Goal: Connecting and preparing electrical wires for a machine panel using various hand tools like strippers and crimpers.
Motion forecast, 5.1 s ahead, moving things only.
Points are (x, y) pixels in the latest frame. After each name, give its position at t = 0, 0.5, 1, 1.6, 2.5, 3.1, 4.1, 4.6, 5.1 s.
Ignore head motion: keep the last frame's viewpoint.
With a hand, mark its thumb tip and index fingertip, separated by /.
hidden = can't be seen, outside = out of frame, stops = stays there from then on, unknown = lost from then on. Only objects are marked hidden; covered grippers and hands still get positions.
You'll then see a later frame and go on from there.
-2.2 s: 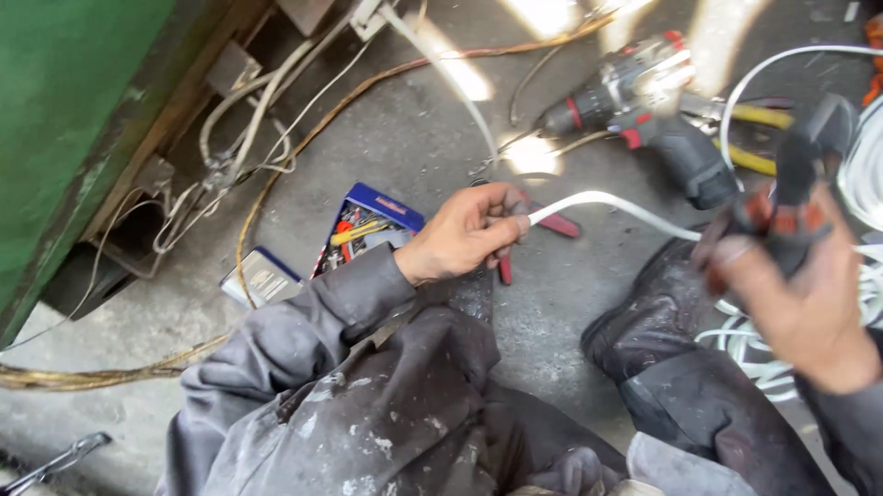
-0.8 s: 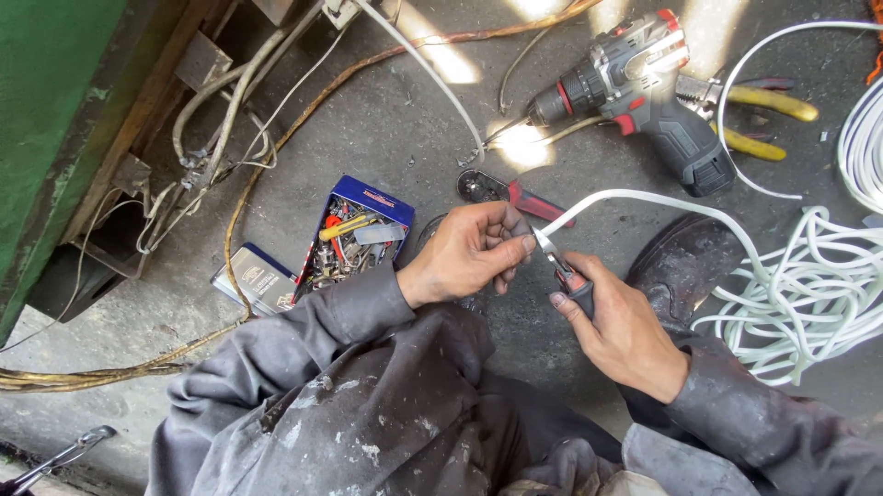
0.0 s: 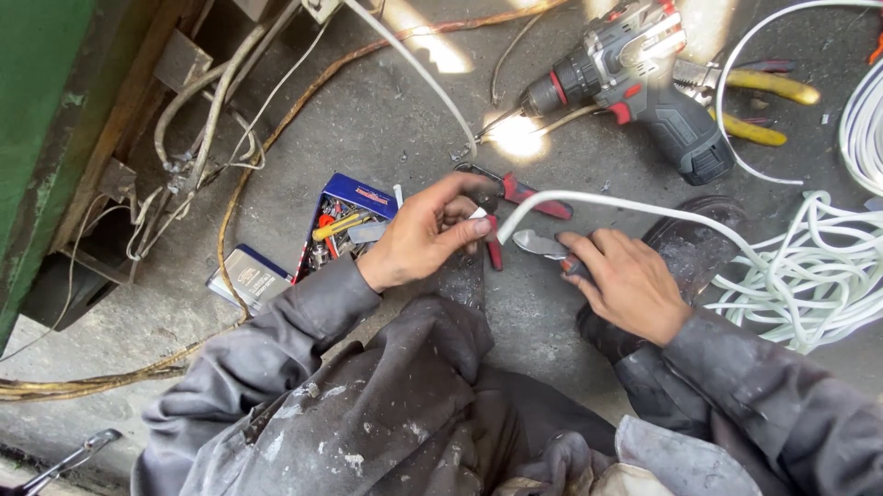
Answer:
orange-handled diagonal cutters: (563, 258) (543, 241) stops
short piece of white sleeving: (476, 215) (506, 210) (540, 204) (563, 200) (550, 199) (547, 234) (383, 79) (309, 46) (397, 143)
thin white cable with stripped end: (421, 72) (421, 72) (434, 69) (421, 80) (414, 71) (400, 71) (313, 30) (277, 44) hidden
left hand: (484, 227)/(494, 204) (489, 220)/(496, 212) (493, 156)/(493, 147) (493, 156)/(503, 139) (491, 156)/(504, 150) (492, 162)/(511, 149) (351, 74)/(378, 45) (308, 80)/(274, 28) (492, 198)/(505, 169)
right hand: (572, 281)/(565, 237) (495, 270)/(496, 228) (543, 226)/(539, 197) (574, 214)/(569, 193) (556, 210)/(549, 193) (538, 193)/(525, 179) (399, 95)/(419, 79) (334, 54)/(357, 34) (294, 68)/(329, 25)

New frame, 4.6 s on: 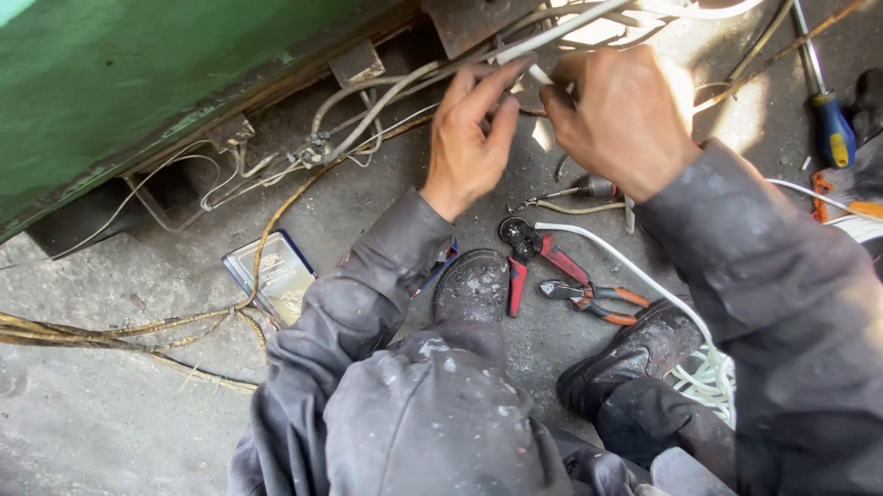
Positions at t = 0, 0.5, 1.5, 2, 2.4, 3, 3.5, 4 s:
short piece of white sleeving: (541, 77) (540, 171) (555, 131) (470, 132) stops
thin white cable with stripped end: (530, 66) hidden hidden (376, 202) hidden hidden hidden hidden
old beige sleeved cable: (379, 105) (379, 105) (379, 105) (326, 143) (334, 99) (318, 79) (317, 100) (329, 91)
left hand: (510, 98)/(512, 54) (574, 241)/(583, 224) (638, 265)/(650, 255) (414, 223)/(408, 221) (289, 153)/(272, 156) (270, 86)/(259, 75) (212, 110)/(219, 120) (187, 138)/(155, 119)
right hand: (546, 90)/(560, 85) (495, 85)/(526, 70) (577, 116)/(580, 110) (593, 82)/(604, 72) (600, 58)/(591, 43) (579, 53)/(580, 41) (549, 52)/(546, 48) (576, 14)/(572, 16)

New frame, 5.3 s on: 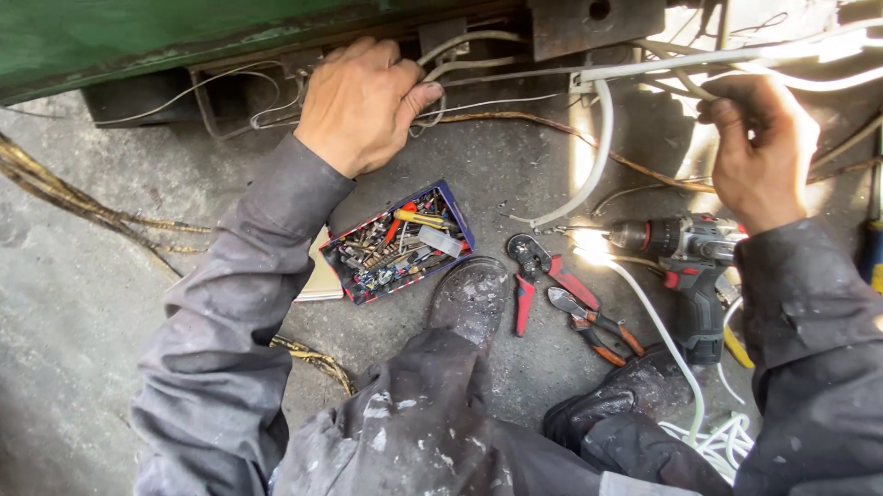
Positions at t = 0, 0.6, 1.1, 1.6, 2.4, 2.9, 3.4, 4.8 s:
old beige sleeved cable: (462, 65) (472, 110) (482, 83) (493, 109) (564, 82) (555, 78) (422, 141) (506, 255)
left hand: (435, 97)/(410, 90) (387, 158)/(393, 143) (428, 110)/(432, 126) (377, 160)/(390, 160) (539, 118)/(527, 82) (525, 86)/(506, 84) (364, 199)/(354, 188) (628, 425)/(639, 399)
right hand: (721, 104)/(720, 106) (710, 89)/(704, 81) (708, 91)/(704, 82) (708, 90)/(709, 93) (700, 88)/(699, 85) (711, 88)/(719, 94) (639, 130)/(636, 128) (800, 395)/(796, 367)

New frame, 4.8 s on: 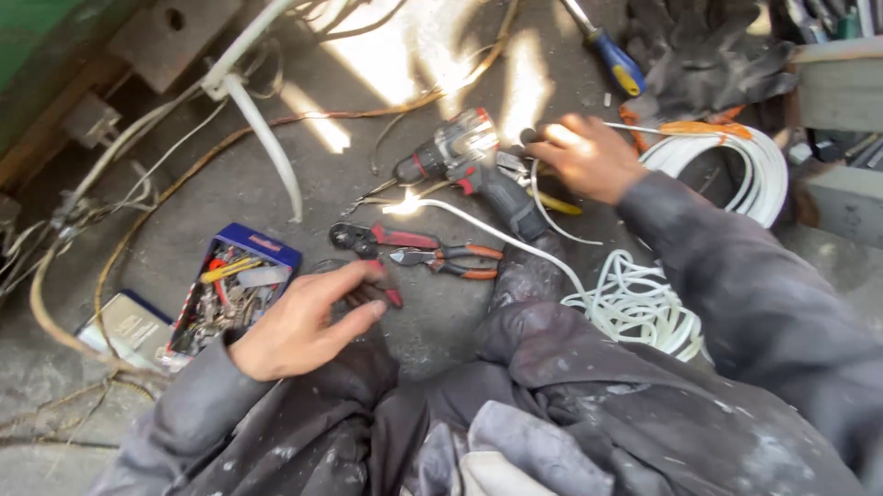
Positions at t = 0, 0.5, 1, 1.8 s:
coil of white wire with orange tie: (717, 179) (717, 179) (711, 221) (698, 220)
left hand: (380, 314)/(384, 286) (417, 261)/(426, 247) (510, 221)/(514, 201) (693, 173)/(701, 151)
right hand: (557, 169)/(534, 153) (750, 178)/(763, 167) (788, 184)/(801, 178) (751, 189)/(768, 188)

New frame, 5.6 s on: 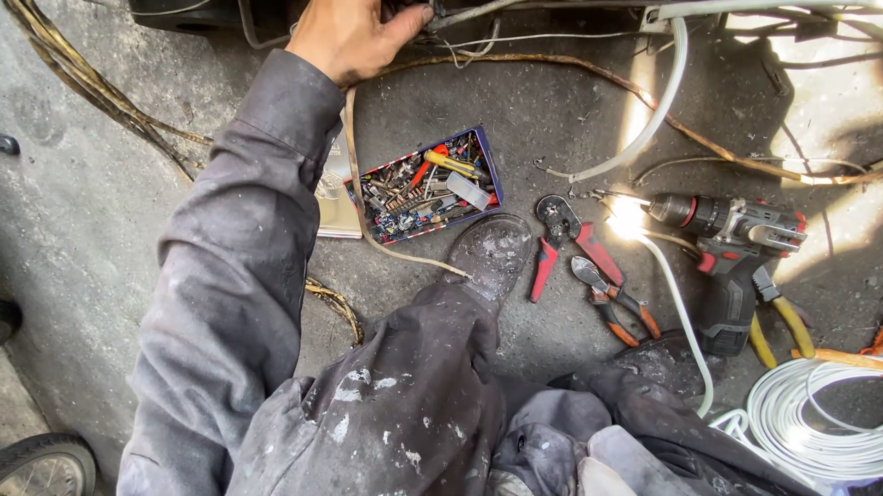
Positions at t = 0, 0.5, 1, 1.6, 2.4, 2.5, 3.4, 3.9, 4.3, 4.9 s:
coil of white wire with orange tie: hidden hidden hidden (826, 425) (813, 429) (813, 429) (799, 419) (786, 411) (791, 415) (800, 433)
left hand: (418, 19)/(408, 1) (421, 18)/(408, 21) (426, 19)/outside (410, 35)/(401, 22) (413, 42)/(404, 30) (414, 39)/(405, 29) outside (397, 37)/(397, 30) (397, 37)/(397, 22) (392, 25)/(395, 15)

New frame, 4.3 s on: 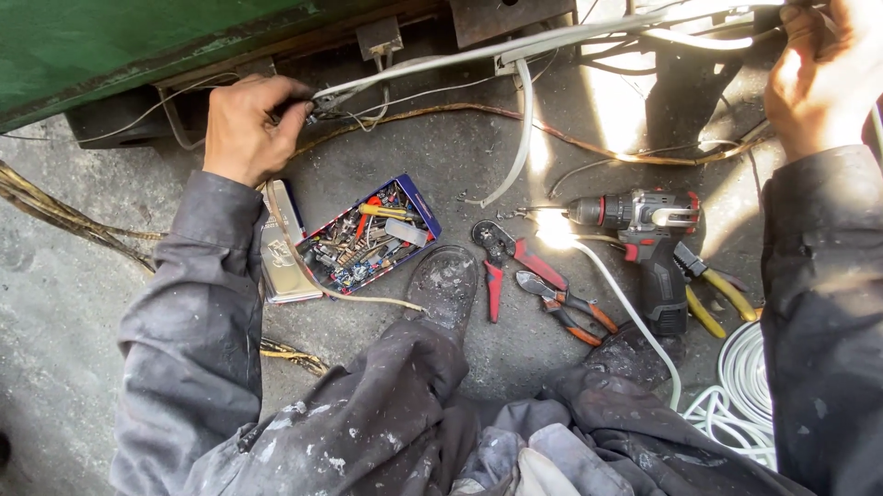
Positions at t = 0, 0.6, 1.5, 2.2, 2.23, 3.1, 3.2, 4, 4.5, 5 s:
orange-handled diagonal cutters: (563, 304) (563, 304) (563, 304) (563, 304) (563, 304) (600, 321) (599, 321) (583, 336) (582, 335) (584, 342)
coil of white wire with orange tie: (746, 372) (752, 387) (793, 380) (863, 408) (866, 408) (851, 401) (850, 400) (840, 388) (855, 404) (855, 404)
short length of white wire: hidden hidden hidden hidden hidden hidden hidden hidden (442, 275) (557, 279)
left hand: (304, 108)/(301, 95) (296, 99)/(297, 91) (304, 233)/(318, 204) (597, 291)/(591, 295) (595, 286)/(590, 290) (593, 282)/(587, 283) (591, 283)/(585, 284) (560, 311)/(556, 309) (549, 304)/(544, 299) (555, 287)/(565, 271)
right hand: (808, 38)/(794, 14) (825, 49)/(808, 30) (766, 198)/(753, 185) (611, 331)/(625, 322) (600, 342)/(617, 328) (595, 349)/(605, 306) (594, 350)/(606, 303) (565, 344)/(583, 343) (560, 344)/(580, 336) (707, 328)/(733, 307)

